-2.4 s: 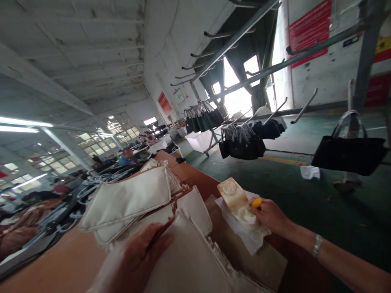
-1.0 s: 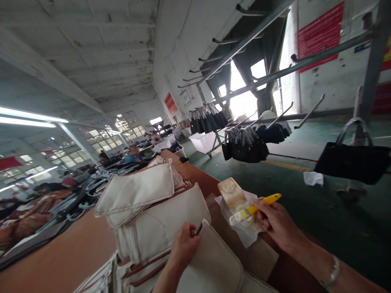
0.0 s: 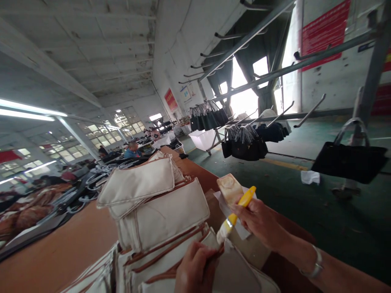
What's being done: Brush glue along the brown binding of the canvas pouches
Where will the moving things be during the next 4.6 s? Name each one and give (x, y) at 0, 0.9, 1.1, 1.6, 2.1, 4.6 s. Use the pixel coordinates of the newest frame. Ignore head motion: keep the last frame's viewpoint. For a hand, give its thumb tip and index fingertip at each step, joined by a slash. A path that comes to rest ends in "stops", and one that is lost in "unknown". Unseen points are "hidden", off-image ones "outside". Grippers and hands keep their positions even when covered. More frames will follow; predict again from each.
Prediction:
yellow-handled glue brush: (236, 215) (303, 172) (289, 189) (251, 231) (239, 237) (293, 227)
cream canvas pouch with brown binding: (233, 275) outside outside outside outside hidden
left hand: (216, 259)/(218, 257) (137, 252)/(173, 275) (160, 264)/outside (214, 268)/(213, 266) (214, 270)/(218, 277) unknown
right hand: (234, 205)/(239, 211) (302, 169)/(318, 176) (291, 182)/(303, 191) (249, 222)/(254, 227) (236, 227)/(238, 234) (294, 216)/(294, 222)

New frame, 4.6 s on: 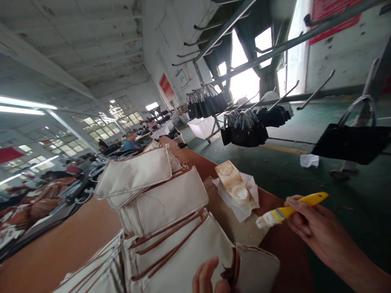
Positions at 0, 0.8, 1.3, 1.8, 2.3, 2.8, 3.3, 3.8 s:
yellow-handled glue brush: (288, 212) (300, 214) (268, 218) (240, 213) (246, 200) (264, 194) (326, 163) (259, 210)
cream canvas pouch with brown binding: hidden hidden (239, 266) (243, 265) (249, 268) (266, 277) (227, 277) (239, 271)
right hand: (290, 201)/(289, 207) (300, 203)/(301, 210) (266, 206)/(265, 211) (236, 205)/(240, 209) (239, 200)/(242, 204) (262, 180)/(265, 186) (330, 154)/(347, 169) (258, 199)/(264, 211)

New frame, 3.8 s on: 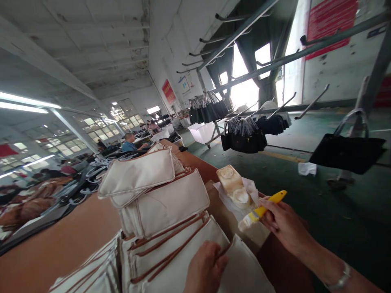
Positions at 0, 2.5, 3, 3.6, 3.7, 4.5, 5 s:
yellow-handled glue brush: (261, 211) (258, 220) (252, 188) (250, 203) (252, 201) (239, 218) (247, 208)
cream canvas pouch with brown binding: hidden (193, 274) (216, 248) (223, 257) (222, 256) (231, 262) (237, 271)
left hand: (220, 257)/(220, 256) (130, 261)/(131, 256) (201, 235)/(203, 237) (202, 243)/(204, 247) (203, 241)/(205, 243) (217, 248)/(217, 249) (222, 262)/(221, 266)
right hand: (261, 201)/(267, 212) (256, 211)/(262, 223) (250, 187)/(250, 190) (246, 203)/(245, 206) (249, 203)/(248, 205) (240, 208)/(242, 214) (240, 206)/(244, 212)

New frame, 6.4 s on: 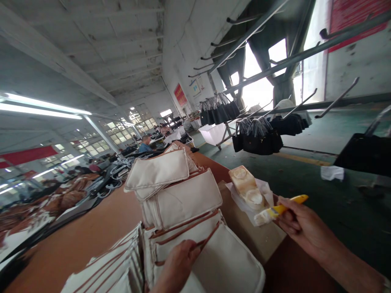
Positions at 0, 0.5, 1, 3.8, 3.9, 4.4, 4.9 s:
yellow-handled glue brush: (280, 209) (250, 210) (255, 210) (270, 218) (268, 217) (281, 222) (286, 219)
cream canvas pouch with brown binding: (223, 265) (239, 264) (246, 268) hidden hidden hidden hidden
cream canvas pouch with brown binding: hidden hidden hidden (195, 255) (195, 255) (221, 249) (218, 246)
left hand: (195, 248)/(197, 255) (226, 247)/(227, 242) (235, 254)/(240, 252) (148, 245)/(153, 238) (189, 241)/(191, 237) (215, 238)/(215, 241) (198, 239)/(196, 243)
right hand: (280, 200)/(288, 210) (249, 201)/(253, 209) (252, 205)/(256, 212) (270, 209)/(273, 214) (268, 205)/(273, 215) (282, 210)/(280, 217) (287, 208)/(286, 214)

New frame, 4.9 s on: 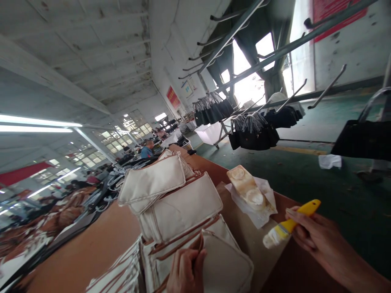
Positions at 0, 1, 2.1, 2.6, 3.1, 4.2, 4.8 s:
yellow-handled glue brush: (291, 224) (248, 219) (251, 220) (299, 185) (295, 205) (251, 220) (246, 242)
cream canvas pouch with brown binding: (220, 265) (236, 271) (247, 283) (275, 285) (233, 281) (250, 280) outside
left hand: (199, 254)/(198, 259) (222, 248)/(224, 246) (231, 265)/(230, 271) (215, 249)/(212, 247) (188, 263)/(191, 268) (242, 264)/(244, 277) (235, 281)/outside
right hand: (291, 212)/(290, 218) (245, 209)/(248, 216) (245, 216)/(250, 223) (302, 174)/(313, 187) (295, 195)/(305, 208) (247, 209)/(253, 218) (240, 225)/(248, 230)

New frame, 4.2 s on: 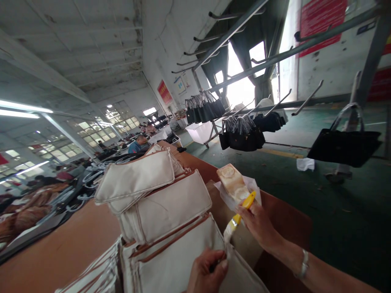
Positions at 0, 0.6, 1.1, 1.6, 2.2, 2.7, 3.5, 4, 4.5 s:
yellow-handled glue brush: (239, 216) (234, 238) (240, 216) (244, 200) (247, 187) (262, 199) (243, 217) (283, 180) (263, 222)
cream canvas pouch with brown binding: (238, 277) outside outside hidden hidden hidden hidden hidden hidden
cream canvas pouch with brown binding: (174, 262) (174, 262) (174, 262) (173, 277) (205, 237) (217, 253) (211, 289) hidden (197, 282)
left hand: (230, 260)/(230, 273) (221, 278)/(217, 291) outside (163, 253)/(165, 249) (191, 232)/(195, 234) (205, 239)/(208, 238) unknown
right hand: (236, 206)/(242, 214) (230, 221)/(237, 227) unknown

